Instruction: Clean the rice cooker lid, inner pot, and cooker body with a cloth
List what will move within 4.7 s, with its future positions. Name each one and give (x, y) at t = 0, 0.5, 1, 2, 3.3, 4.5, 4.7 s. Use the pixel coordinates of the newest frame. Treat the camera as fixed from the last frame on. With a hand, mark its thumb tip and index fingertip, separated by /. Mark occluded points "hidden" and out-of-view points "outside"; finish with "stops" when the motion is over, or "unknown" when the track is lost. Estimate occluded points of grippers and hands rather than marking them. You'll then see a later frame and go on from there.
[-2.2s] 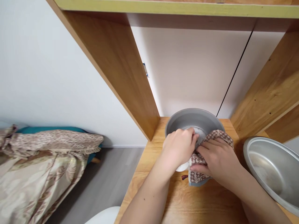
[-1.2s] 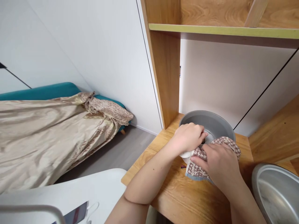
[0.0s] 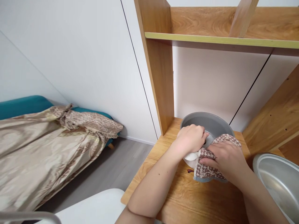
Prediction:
right hand: (199, 156)/(211, 157) (195, 153)/(208, 156) (194, 153)/(207, 156) (199, 157)/(208, 157) (198, 153)/(206, 157) (198, 154)/(209, 157) (195, 151)/(206, 156)

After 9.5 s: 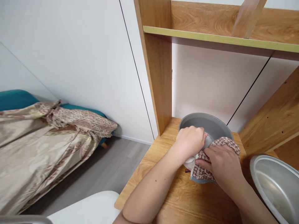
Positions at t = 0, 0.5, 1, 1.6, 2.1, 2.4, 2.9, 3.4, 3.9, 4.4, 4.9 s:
right hand: (195, 156)/(207, 160) (196, 158)/(206, 161) (198, 159)/(208, 160) (198, 158)/(209, 160) (197, 157)/(208, 160) (195, 155)/(207, 160) (200, 162)/(210, 160) (202, 164)/(211, 160) (198, 159)/(209, 161) (194, 157)/(203, 158) (199, 162)/(209, 160)

